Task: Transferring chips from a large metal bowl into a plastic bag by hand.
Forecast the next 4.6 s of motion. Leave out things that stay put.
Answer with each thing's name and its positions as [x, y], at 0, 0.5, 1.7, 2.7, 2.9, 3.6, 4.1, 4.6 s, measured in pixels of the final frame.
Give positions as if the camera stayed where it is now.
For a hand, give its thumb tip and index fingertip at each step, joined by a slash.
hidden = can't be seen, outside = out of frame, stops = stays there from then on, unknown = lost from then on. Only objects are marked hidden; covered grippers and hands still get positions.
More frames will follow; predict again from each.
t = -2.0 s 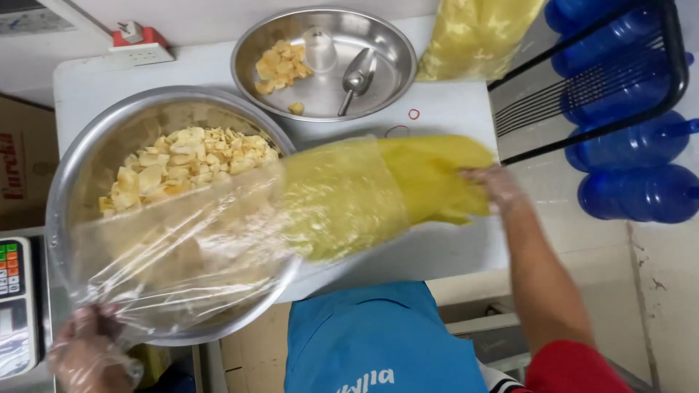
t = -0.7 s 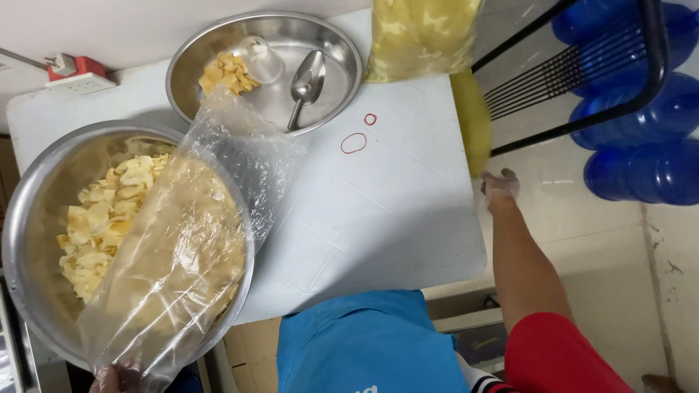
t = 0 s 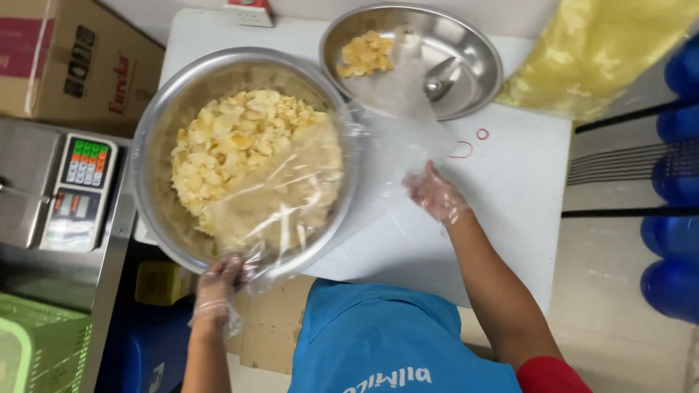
clear plastic bag: [333, 169] [266, 102] [352, 179] [343, 214] [288, 207] [185, 180] [121, 134] [90, 195]
left hand: [236, 258]/[237, 258] outside [253, 195]/[260, 187] [323, 330]/[342, 324] [210, 290]/[192, 254] [127, 220]/[142, 134] [88, 162]/[87, 166] [85, 182]/[84, 190]
right hand: [433, 162]/[419, 172] [270, 207]/[240, 188] [416, 245]/[416, 233] [486, 202]/[480, 210] [427, 225]/[440, 237] [257, 166]/[242, 180] [62, 252]/[73, 244] [54, 177]/[9, 164]

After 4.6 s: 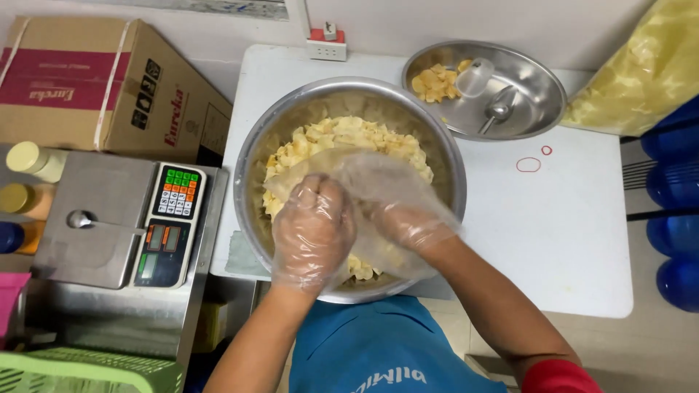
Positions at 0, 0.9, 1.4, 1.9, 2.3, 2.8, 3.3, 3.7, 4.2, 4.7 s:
clear plastic bag: [366, 202] [343, 143] [307, 94] [291, 70] [251, 58] [213, 64] [303, 66] [339, 50] [316, 60] [338, 44]
large metal bowl: [349, 189] [351, 192] [353, 189] [364, 202] [366, 203] [365, 197] [366, 211] [365, 205] [359, 197] [353, 185]
left hand: [333, 194]/[336, 201] [258, 100]/[249, 135] [143, 12]/[140, 41] outside/[110, 14] outside/[97, 1] [87, 33]/[106, 42] [218, 15]/[213, 21] outside [292, 15]/outside [294, 17]/outside
right hand: [341, 185]/[332, 170] [413, 280]/[399, 255] [401, 281]/[388, 272] [415, 286]/[395, 270] [406, 291]/[392, 276] [405, 290]/[390, 271] [376, 314]/[367, 294] [350, 303]/[344, 281] [340, 293]/[331, 274] [362, 257]/[367, 246]

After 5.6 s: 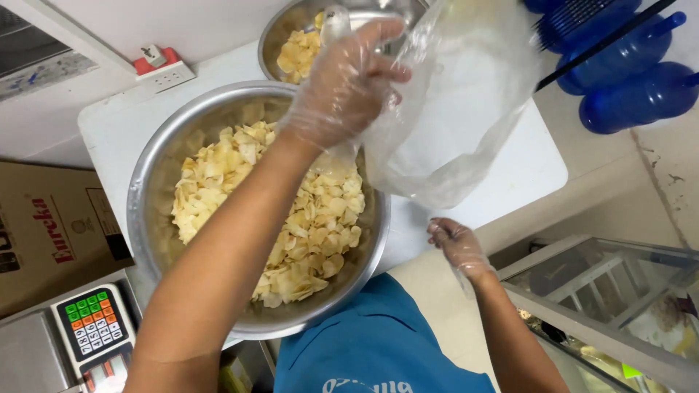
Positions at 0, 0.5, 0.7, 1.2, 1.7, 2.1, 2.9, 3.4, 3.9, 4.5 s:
clear plastic bag: [453, 109] [431, 111] [431, 108] [414, 96] stops
handful of yellow chips: hidden hidden hidden hidden hidden hidden [328, 261] [343, 250] [339, 253] [333, 262]
left hand: [378, 82]/[415, 32] [432, 130]/[384, 57] [384, 94]/[391, 42] [397, 59]/outside [232, 228]/[206, 224] [259, 274]/[249, 279] [253, 271]/[256, 282] [271, 258]/[274, 269] [271, 245]/[270, 257] [257, 240]/[266, 255]
right hand: [430, 227]/[427, 224] [501, 160]/[496, 152] [468, 128]/[512, 88] [465, 120]/[487, 89] [525, 144]/[505, 166] [321, 183]/[331, 162] [293, 214]/[320, 216] [304, 195]/[317, 197] [280, 216]/[304, 217] [276, 240]/[308, 224]

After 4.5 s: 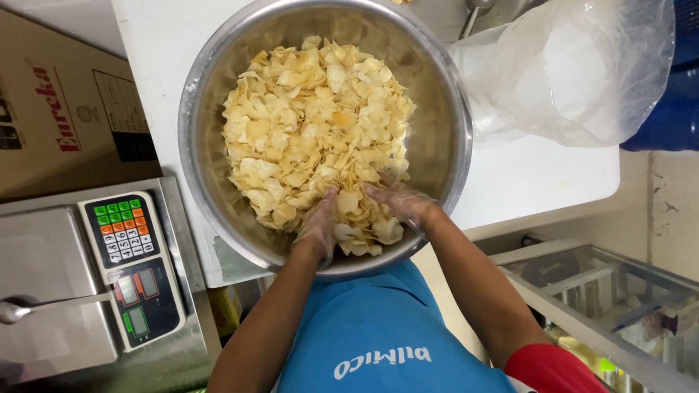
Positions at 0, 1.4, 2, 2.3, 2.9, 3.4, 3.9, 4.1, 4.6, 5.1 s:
handful of yellow chips: [358, 213] [455, 7] [481, 100] stops
handful of yellow chips: hidden hidden hidden hidden hidden [350, 209] [364, 203] [356, 203] [361, 206] [355, 207]
left hand: [339, 182]/[331, 198] [672, 9]/outside [670, 17]/[576, 16] [673, 21]/[591, 14] [318, 202]/[292, 204] [301, 209]/[286, 212] [329, 230]/[314, 223] [316, 206]/[297, 200] [326, 195]/[311, 209] [324, 183]/[312, 197]
right hand: [360, 186]/[381, 174] [624, 70]/outside [631, 77]/[651, 34] [635, 74]/[641, 42] [399, 156]/[404, 141] [369, 182]/[388, 185] [375, 157]/[391, 155] [370, 167]/[383, 166] [370, 165]/[393, 173] [367, 166]/[386, 173]

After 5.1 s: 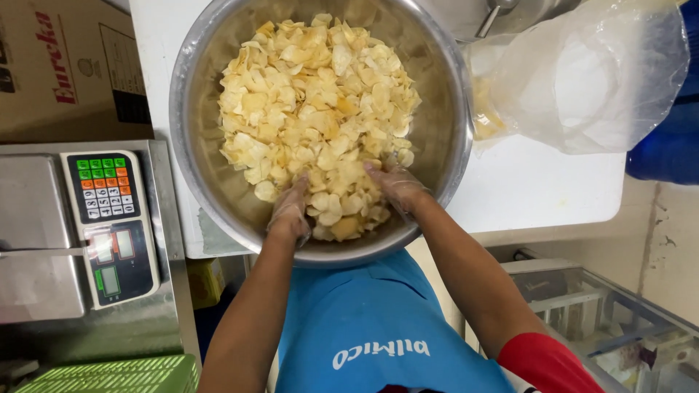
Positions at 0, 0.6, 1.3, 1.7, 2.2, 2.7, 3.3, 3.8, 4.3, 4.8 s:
clear plastic bag: [577, 79] [577, 79] [577, 79] [577, 79] [577, 79] [577, 79] [582, 81] [577, 75] [569, 66] [569, 66]
handful of yellow chips: [343, 199] [346, 198] [350, 184] [377, 135] outside [603, 102] hidden hidden hidden hidden
left hand: [312, 169]/[300, 183] [322, 174]/[315, 192] [324, 168]/[299, 178] [377, 106]/[322, 115] outside outside/[618, 5] [569, 70]/[546, 71] [534, 69]/[516, 82] [315, 152]/[305, 158] [293, 182]/[274, 190]
right hand: [358, 158]/[379, 168] [346, 158]/[367, 161] [362, 188]/[379, 141] [395, 152]/[416, 84] outside [650, 90]/[654, 59] [642, 100]/[641, 93] [627, 108]/[628, 105] [438, 142]/[444, 120] [354, 56]/[369, 43]

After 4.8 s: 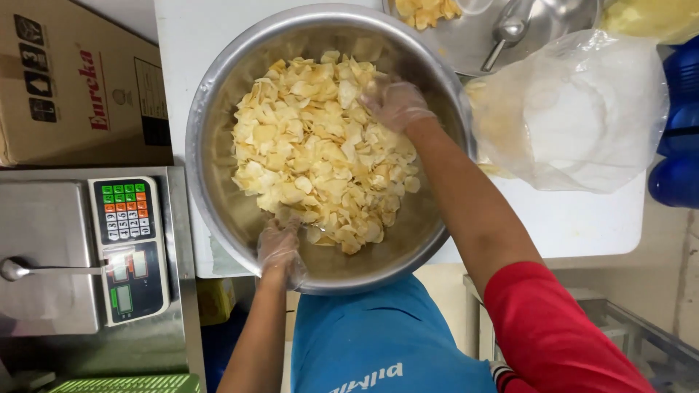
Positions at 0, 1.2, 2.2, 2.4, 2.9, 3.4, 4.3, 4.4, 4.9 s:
clear plastic bag: [568, 111] [568, 111] [568, 111] [568, 111] [568, 111] [568, 111] [568, 111] [568, 111] [601, 122]
handful of yellow chips: hidden [369, 208] [348, 207] [350, 202] [342, 203] [390, 155] [614, 133] [607, 142] hidden
left hand: [298, 213]/[280, 219] [323, 195]/[332, 209] [313, 182]/[313, 211] [326, 182]/[333, 197] [331, 186]/[313, 196] [398, 139]/[344, 154] [653, 120]/[595, 83] [639, 96]/[580, 87] [581, 107]/[535, 96]
right hand: [359, 95]/[375, 82] [380, 166]/[397, 161] [352, 198]/[376, 174] [351, 195]/[377, 169] [353, 218]/[369, 169] [414, 192]/[445, 111] [641, 151]/[651, 109] [643, 149]/[646, 114] [591, 139]/[587, 117]

